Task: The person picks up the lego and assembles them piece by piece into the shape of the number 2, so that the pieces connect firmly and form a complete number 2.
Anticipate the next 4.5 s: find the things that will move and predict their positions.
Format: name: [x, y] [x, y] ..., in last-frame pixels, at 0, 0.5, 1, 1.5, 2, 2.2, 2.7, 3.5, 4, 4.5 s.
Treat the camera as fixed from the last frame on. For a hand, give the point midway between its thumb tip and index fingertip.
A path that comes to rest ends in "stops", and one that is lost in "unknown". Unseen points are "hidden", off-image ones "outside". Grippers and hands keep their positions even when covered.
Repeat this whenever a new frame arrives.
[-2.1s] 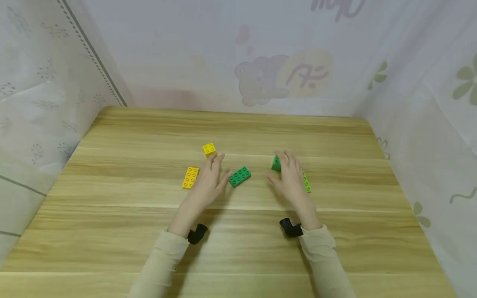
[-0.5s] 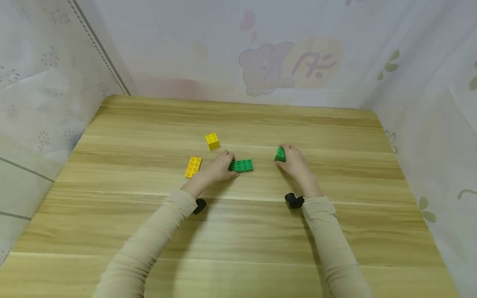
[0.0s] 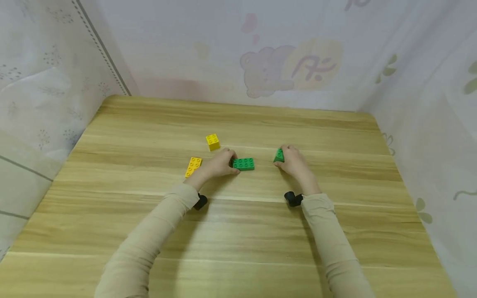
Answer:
dark green long lego brick: [244, 164] [248, 158] stops
dark green square lego brick: [279, 156] [278, 150] [272, 142] [262, 138] [258, 135] [256, 136] [253, 137] [250, 142] [250, 143] [249, 146]
left hand: [232, 167] [236, 160] [239, 156] stops
right hand: [273, 156] [271, 150] [264, 143] [252, 140] [249, 136] [249, 136] [245, 138] [243, 143] [242, 145] [241, 147]

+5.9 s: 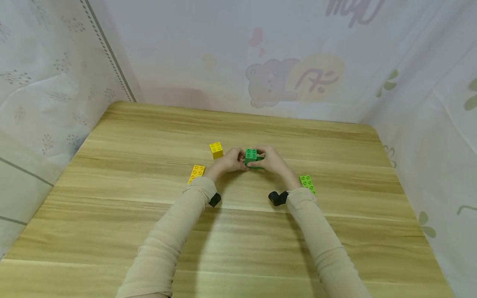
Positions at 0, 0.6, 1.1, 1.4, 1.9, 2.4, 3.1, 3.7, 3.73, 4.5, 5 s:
lime green flat lego plate: [308, 184] [308, 184] [308, 184] [308, 184] [308, 184] [308, 184] [308, 183] [303, 181] [302, 181] [293, 154] [283, 146]
right hand: [242, 157] [242, 157] [242, 159] [241, 159] [250, 155] [282, 159] [303, 182] [298, 181] [297, 180] [287, 154] [275, 145]

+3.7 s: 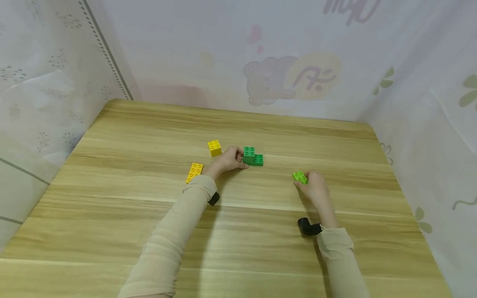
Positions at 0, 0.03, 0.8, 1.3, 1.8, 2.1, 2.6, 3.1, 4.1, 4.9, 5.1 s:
lime green flat lego plate: [301, 178] [300, 177] [291, 151] [281, 142] [264, 139] [257, 143] [254, 146] [252, 149] stops
right hand: [296, 179] [295, 178] [285, 151] [273, 142] [256, 138] [249, 142] [245, 146] [243, 151] stops

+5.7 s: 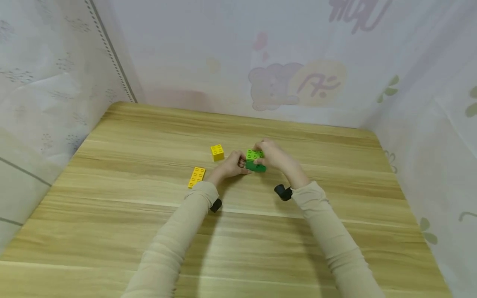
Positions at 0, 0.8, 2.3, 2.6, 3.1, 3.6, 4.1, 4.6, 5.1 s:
left hand: [242, 168] [242, 168] [243, 167] [243, 167] [241, 165] [232, 149] [215, 139] [211, 151] [209, 155]

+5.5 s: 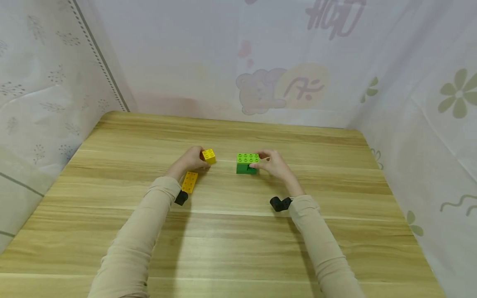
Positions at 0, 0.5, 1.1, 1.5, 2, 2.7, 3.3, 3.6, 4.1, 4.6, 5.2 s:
yellow square lego brick: [209, 156] [212, 157] [223, 150] [229, 145] [240, 143] [251, 149] stops
left hand: [201, 161] [203, 160] [214, 155] [222, 149] [234, 148] [244, 153] stops

